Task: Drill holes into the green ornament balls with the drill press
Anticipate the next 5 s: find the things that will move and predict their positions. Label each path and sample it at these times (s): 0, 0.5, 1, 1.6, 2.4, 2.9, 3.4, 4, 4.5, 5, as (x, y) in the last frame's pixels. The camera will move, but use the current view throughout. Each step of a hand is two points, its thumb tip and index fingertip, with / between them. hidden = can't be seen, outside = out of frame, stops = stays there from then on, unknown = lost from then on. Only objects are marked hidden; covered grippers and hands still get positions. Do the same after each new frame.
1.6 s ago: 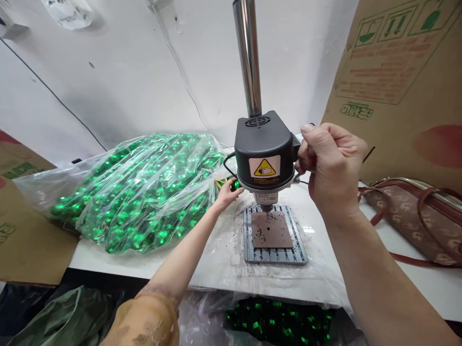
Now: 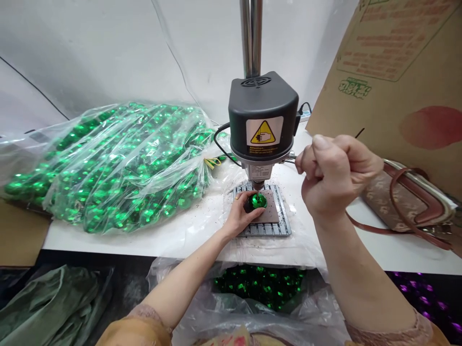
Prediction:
green faceted ornament ball: hidden hidden hidden hidden hidden hidden (224, 174) (248, 200) (254, 201) (258, 202)
metal drill press feed lever: (296, 160) (294, 163) (293, 165) (295, 148) (293, 153) (291, 153) (294, 153) (301, 155) (302, 153) (299, 155)
left hand: (263, 208)/(257, 193) (264, 208)/(257, 193) (264, 208)/(257, 193) (258, 207)/(248, 196) (231, 237)/(242, 242) unknown
right hand: (316, 138)/(328, 176) (312, 163)/(326, 192) (301, 187)/(318, 208) (309, 110)/(323, 145) (311, 112)/(321, 149) (309, 112)/(318, 151) (311, 111)/(318, 149) (320, 103)/(325, 147) (331, 99)/(327, 147) (323, 110)/(325, 154)

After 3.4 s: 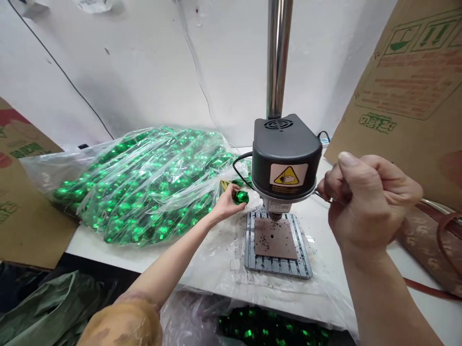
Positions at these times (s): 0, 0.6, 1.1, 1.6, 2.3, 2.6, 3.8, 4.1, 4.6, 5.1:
green faceted ornament ball: (240, 197) (264, 228) (271, 230) (275, 231) (275, 232) (275, 232) (280, 331) hidden hidden hidden
green faceted ornament ball: hidden (237, 198) (237, 198) (237, 198) (237, 198) (237, 198) (237, 198) (243, 199) (252, 202) (269, 223)
metal drill press feed lever: (320, 194) (329, 197) (330, 197) (326, 198) (321, 201) (320, 201) (321, 193) (321, 195) (323, 194) (326, 196)
left hand: (247, 205)/(242, 193) (270, 235)/(266, 218) (278, 239)/(271, 222) (283, 242)/(273, 220) (284, 243)/(273, 221) (283, 243)/(273, 221) outside/(282, 303) (243, 202)/(247, 199) (249, 195)/(250, 192) (272, 225)/(269, 209)
right hand: (339, 157)/(348, 194) (348, 152)/(356, 192) (361, 153)/(358, 193) (352, 160)/(356, 199) (344, 207)/(359, 238) (338, 215)/(354, 245) (341, 156)/(354, 196) (341, 157)/(350, 196) (346, 156)/(353, 195) (350, 158)/(356, 197)

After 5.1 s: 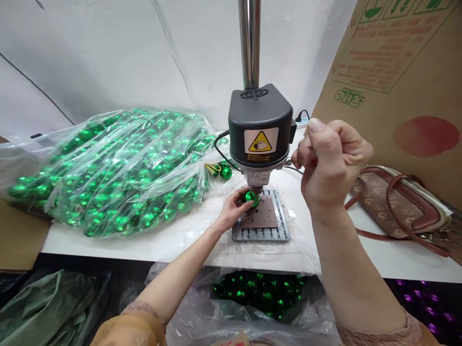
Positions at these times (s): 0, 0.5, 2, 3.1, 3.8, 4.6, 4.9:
green faceted ornament ball: (250, 199) (256, 204) (258, 207) hidden hidden hidden hidden
green faceted ornament ball: (226, 172) (226, 172) (226, 172) (226, 172) (234, 183) (258, 207) (258, 207)
left hand: (254, 201)/(251, 188) (261, 213)/(255, 195) (264, 216)/(256, 199) (264, 288)/(263, 264) (237, 185)/(233, 177) (261, 213)/(255, 198) (262, 213)/(256, 198)
right hand: (312, 121)/(318, 159) (313, 122)/(320, 161) (302, 182)/(317, 205) (307, 126)/(316, 163) (311, 125)/(317, 163) (315, 125)/(320, 163) (311, 141)/(322, 176)

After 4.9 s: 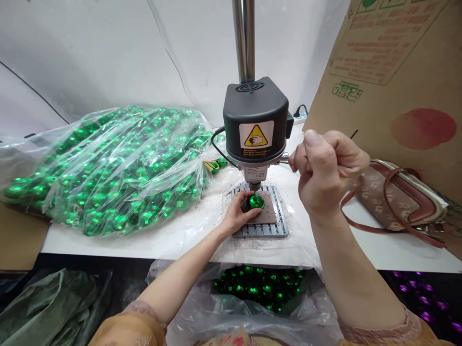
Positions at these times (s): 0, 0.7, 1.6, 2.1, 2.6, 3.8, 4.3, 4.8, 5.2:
left hand: (261, 209)/(254, 195) (261, 210)/(254, 195) (260, 212)/(249, 201) (240, 207)/(242, 204) unknown
right hand: (307, 134)/(319, 170) (300, 173)/(314, 197) (303, 124)/(314, 161) (305, 122)/(314, 158) (305, 124)/(310, 159) (309, 125)/(314, 164) (308, 131)/(315, 167) (306, 159)/(319, 189) (300, 174)/(315, 197)

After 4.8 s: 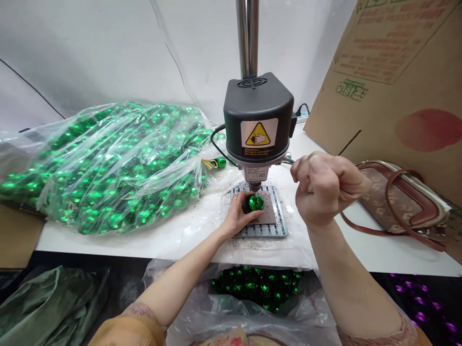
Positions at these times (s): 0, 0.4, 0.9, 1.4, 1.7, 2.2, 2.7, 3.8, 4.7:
green faceted ornament ball: (256, 203) (255, 204) (255, 204) (255, 203) (254, 237) hidden hidden hidden hidden
green faceted ornament ball: (221, 162) (221, 162) (221, 162) (221, 162) (221, 162) (221, 162) hidden (255, 203) (254, 204)
left hand: (262, 211)/(254, 195) (263, 212)/(254, 196) (263, 212)/(254, 196) (263, 210)/(254, 195) (266, 248)/(254, 228) (227, 177)/(230, 174) unknown
right hand: (311, 161)/(323, 191) (303, 176)/(318, 200) (299, 183)/(316, 206) (307, 153)/(318, 187) (310, 116)/(321, 158) (312, 121)/(317, 160) (313, 121)/(321, 160) (316, 125)/(321, 166) (305, 176)/(317, 200)

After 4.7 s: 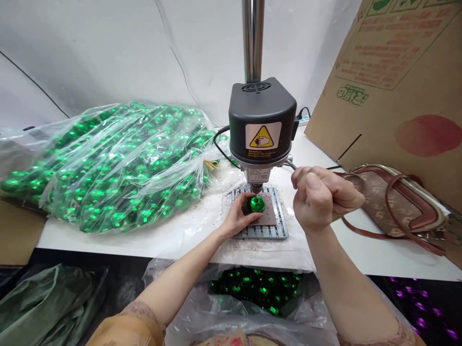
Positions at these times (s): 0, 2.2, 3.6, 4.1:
green faceted ornament ball: hidden (225, 174) (256, 204) (256, 205)
metal drill press feed lever: (293, 166) (291, 155) (295, 160) (294, 164)
left hand: (264, 213)/(255, 197) (227, 171)/(226, 168) (262, 213)/(255, 197) (262, 214)/(254, 197)
right hand: (306, 178)/(318, 202) (314, 116)/(317, 156) (318, 124)/(322, 164) (313, 164)/(323, 194)

